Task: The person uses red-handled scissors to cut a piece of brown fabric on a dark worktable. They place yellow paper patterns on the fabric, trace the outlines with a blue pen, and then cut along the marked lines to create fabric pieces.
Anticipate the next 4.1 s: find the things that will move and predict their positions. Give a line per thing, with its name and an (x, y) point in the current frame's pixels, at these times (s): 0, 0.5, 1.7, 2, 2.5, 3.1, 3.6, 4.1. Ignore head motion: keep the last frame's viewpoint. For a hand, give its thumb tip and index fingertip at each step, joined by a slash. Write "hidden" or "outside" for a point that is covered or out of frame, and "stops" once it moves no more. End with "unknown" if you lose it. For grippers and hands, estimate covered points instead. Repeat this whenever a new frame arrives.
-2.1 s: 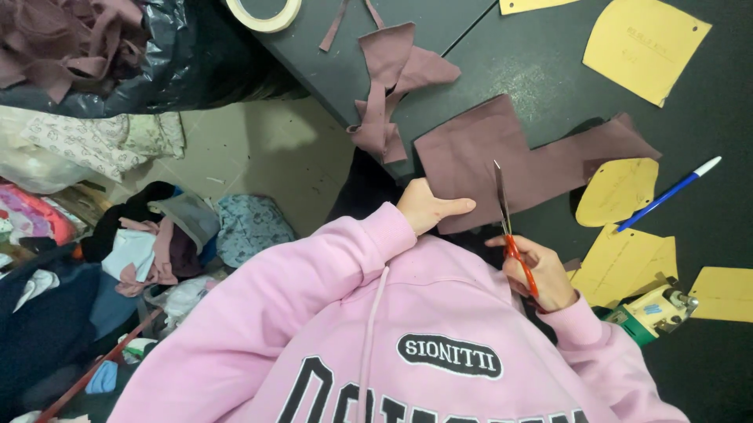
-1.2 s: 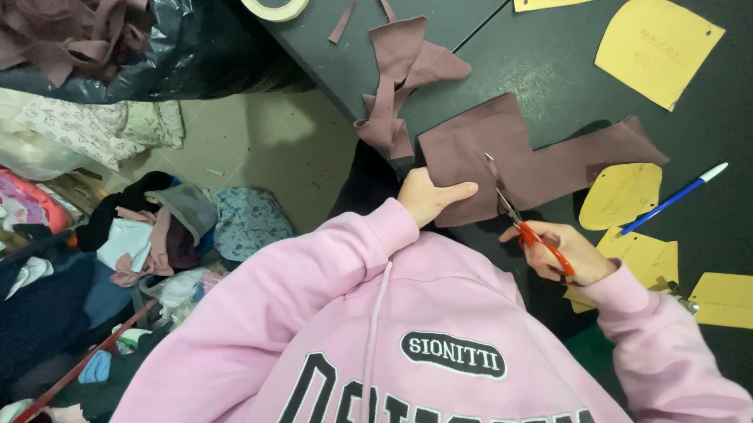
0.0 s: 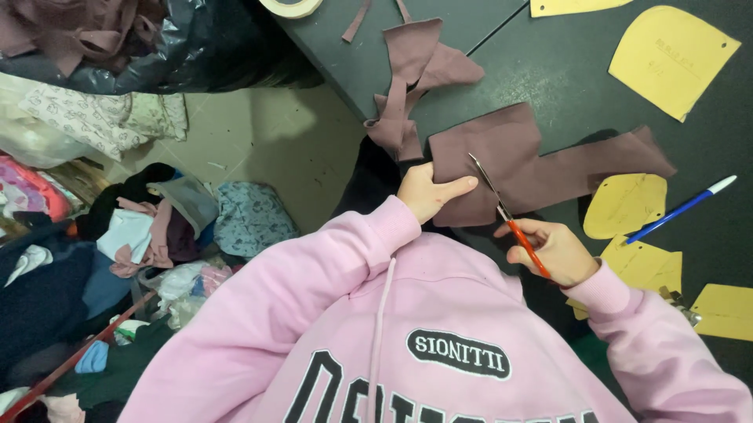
red-handled scissors: (509, 220) (500, 215) (493, 208) (501, 205) (501, 197) (491, 198) (486, 193) (539, 143)
long brown fabric piece: (526, 173) (524, 169) (521, 167) (522, 169) (530, 166) (523, 164) (523, 162) (513, 153)
left hand: (471, 182)/(469, 170) (471, 184)/(470, 172) (460, 155)/(460, 152) (457, 159)/(454, 152) (459, 169)/(459, 163) (457, 175)/(456, 166) (457, 181)/(450, 164) (431, 129)/(439, 136)
right hand: (505, 258)/(499, 237) (491, 250)/(491, 235) (488, 243)/(476, 220) (504, 247)/(489, 219) (493, 245)/(494, 204) (485, 247)/(484, 208) (479, 240)/(485, 207) (490, 198)/(513, 164)

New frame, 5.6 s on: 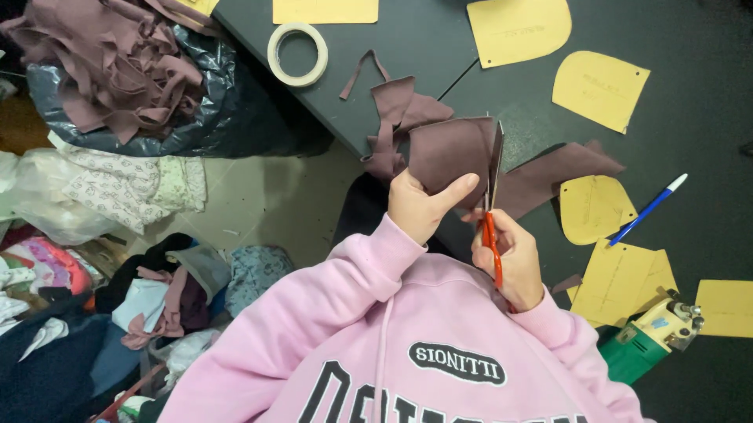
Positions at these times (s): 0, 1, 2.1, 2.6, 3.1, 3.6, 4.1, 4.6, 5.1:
left hand: (468, 180)/(462, 161) (463, 164)/(458, 149) (453, 167)/(453, 157) (448, 167)/(450, 158) (447, 171)/(451, 161) (451, 171)/(453, 162) (444, 169)/(448, 161) (449, 175)/(454, 166) (451, 178)/(455, 168)
right hand: (469, 248)/(467, 219) (480, 243)/(465, 212) (465, 252)/(461, 214) (476, 261)/(471, 231) (477, 265)/(477, 237) (483, 255)/(471, 225) (476, 261)/(475, 233) (470, 263)/(468, 224) (473, 260)/(467, 223)

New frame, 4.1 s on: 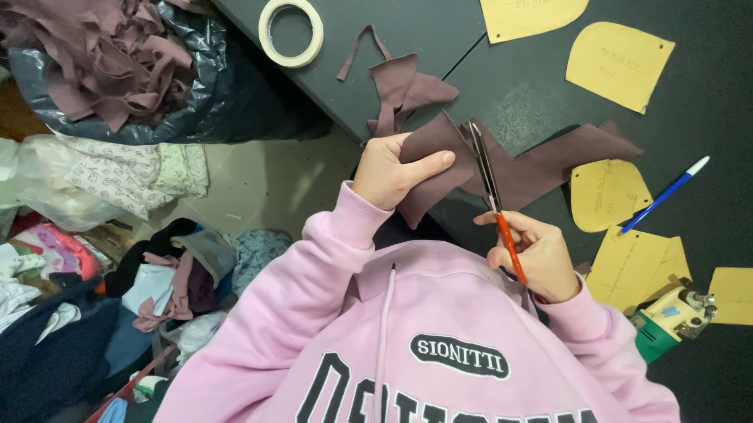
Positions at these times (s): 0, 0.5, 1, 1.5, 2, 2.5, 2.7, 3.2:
red-handled scissors: (498, 210) (494, 205) (494, 205) (496, 204) (486, 256) (479, 248) (482, 237) (477, 226)
left hand: (449, 159)/(452, 150) (453, 165)/(459, 155) (456, 169)/(460, 157) (455, 168)/(459, 154) (397, 122)/(410, 97) (416, 129)/(413, 91) (440, 156)/(429, 103) (439, 164)/(434, 116)
right hand: (482, 253)/(482, 223) (477, 255)/(474, 214) (479, 252)/(474, 213) (476, 250)/(478, 209) (504, 301)/(466, 271) (509, 293)/(458, 264) (517, 285)/(450, 246) (477, 267)/(458, 244)

